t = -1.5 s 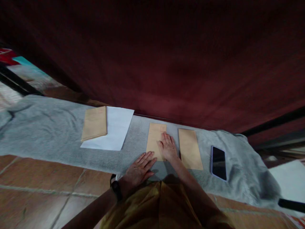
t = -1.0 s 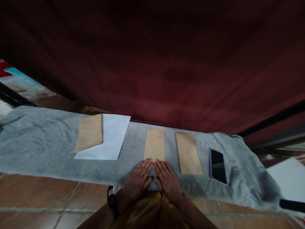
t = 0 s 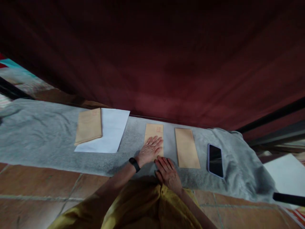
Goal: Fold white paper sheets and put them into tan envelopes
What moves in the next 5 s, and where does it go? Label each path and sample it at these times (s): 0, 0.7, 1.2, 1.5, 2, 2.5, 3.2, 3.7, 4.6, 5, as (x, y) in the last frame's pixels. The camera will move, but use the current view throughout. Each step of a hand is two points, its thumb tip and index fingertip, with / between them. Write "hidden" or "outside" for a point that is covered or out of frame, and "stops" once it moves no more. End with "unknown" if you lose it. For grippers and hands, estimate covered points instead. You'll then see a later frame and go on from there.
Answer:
left hand: (160, 149)/(163, 141) (147, 174)/(149, 159) (151, 179)/(150, 161) (151, 178)/(149, 161) (152, 174)/(149, 157) (164, 142)/(162, 133) (163, 150)/(164, 141) (154, 158)/(156, 147) (145, 159)/(143, 148) (145, 160)/(145, 148)
right hand: (156, 172)/(155, 161) (161, 170)/(158, 159) (152, 173)/(150, 161) (158, 172)/(155, 161) (161, 171)/(160, 159) (161, 170)/(160, 159) (161, 170)/(160, 159) (160, 170)/(159, 159) (159, 169)/(160, 156) (160, 170)/(162, 157)

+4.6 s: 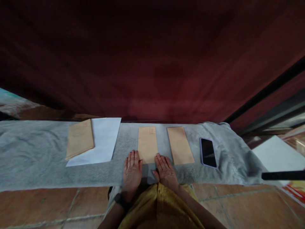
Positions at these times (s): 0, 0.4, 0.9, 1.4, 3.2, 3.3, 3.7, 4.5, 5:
tan envelope: (148, 144) (148, 144) (148, 144) (148, 144) (151, 140) (152, 140) (163, 147) (182, 145) (180, 144)
left hand: (140, 162)/(137, 152) (141, 163)/(139, 151) (145, 170)/(142, 157) (145, 171)/(147, 160) (151, 159)/(150, 150) (152, 158)/(150, 149) (159, 160)/(155, 152) (167, 163)/(167, 158) (166, 164)/(166, 160)
right hand: (155, 170)/(155, 157) (156, 171)/(157, 158) (157, 170)/(157, 157) (149, 152)/(148, 144) (158, 160)/(155, 151) (159, 159)/(156, 150) (163, 163)/(162, 166) (183, 159)/(181, 166) (182, 160)/(182, 165)

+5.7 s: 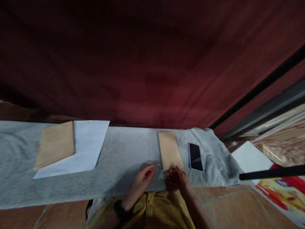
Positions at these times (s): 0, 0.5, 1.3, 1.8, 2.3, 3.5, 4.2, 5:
white paper sheet: (79, 148) (78, 147) (78, 146) (128, 153) (136, 151) (137, 151) (137, 153) (137, 155)
left hand: (154, 171)/(156, 168) (105, 158)/(102, 151) (83, 160)/(85, 163) (142, 171)/(145, 171) (133, 171)/(130, 160) (124, 167)/(120, 156) (117, 169)/(116, 157) (128, 167)/(123, 157)
right hand: (174, 164)/(171, 172) (157, 176)/(153, 178) (154, 175)/(151, 175) (148, 161)/(144, 162) (151, 157)/(149, 157) (140, 163)/(146, 151) (141, 167)/(147, 154) (140, 162)/(142, 152)

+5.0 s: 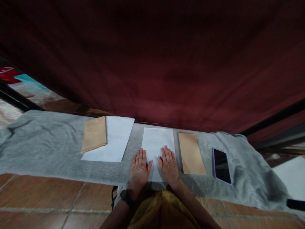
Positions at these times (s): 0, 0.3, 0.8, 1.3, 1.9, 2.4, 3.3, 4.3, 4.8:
left hand: (150, 163)/(145, 152) (153, 154)/(151, 144) (155, 143)/(153, 136) (155, 137)/(154, 130) (152, 137)/(150, 129) (152, 137)/(150, 130) (152, 172)/(155, 161) (141, 180)/(153, 170) (141, 175)/(145, 173)
right hand: (160, 160)/(162, 150) (161, 149)/(162, 142) (161, 137)/(162, 131) (162, 137)/(164, 130) (162, 136)/(164, 130) (161, 144)/(164, 136) (162, 145)/(165, 138) (164, 184)/(164, 167) (176, 181)/(166, 168)

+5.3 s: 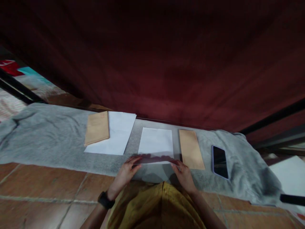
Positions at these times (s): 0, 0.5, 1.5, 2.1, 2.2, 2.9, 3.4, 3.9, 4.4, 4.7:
left hand: (140, 165)/(142, 160) (142, 153)/(140, 157) (140, 146)/(140, 150) (140, 145)/(140, 147) (140, 145)/(140, 147) (154, 145)/(154, 138) (152, 143)/(151, 135) stops
right hand: (173, 165)/(169, 163) (172, 156)/(171, 154) (170, 142)/(172, 137) (169, 140)/(171, 135) (166, 140)/(167, 135) (159, 146)/(160, 137) (156, 142)/(157, 135) (157, 139)/(158, 132) (165, 139)/(169, 132) (158, 146)/(158, 138)

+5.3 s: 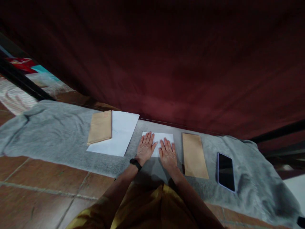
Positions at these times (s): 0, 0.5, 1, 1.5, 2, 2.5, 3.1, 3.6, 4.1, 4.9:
left hand: (155, 144)/(154, 135) (153, 148)/(152, 138) (158, 154)/(158, 144) (157, 154)/(158, 144) (157, 152)/(156, 143) (156, 142)/(153, 133) (156, 145)/(158, 136) (154, 143)/(152, 134) (147, 142)/(144, 134) (151, 148)/(149, 139)
right hand: (161, 150)/(161, 141) (161, 150)/(161, 142) (162, 150)/(164, 141) (163, 150)/(167, 142) (164, 149)/(166, 141) (165, 149)/(167, 140) (158, 142)/(158, 136) (164, 142)/(166, 134) (167, 142)/(170, 135) (163, 148)/(165, 139)

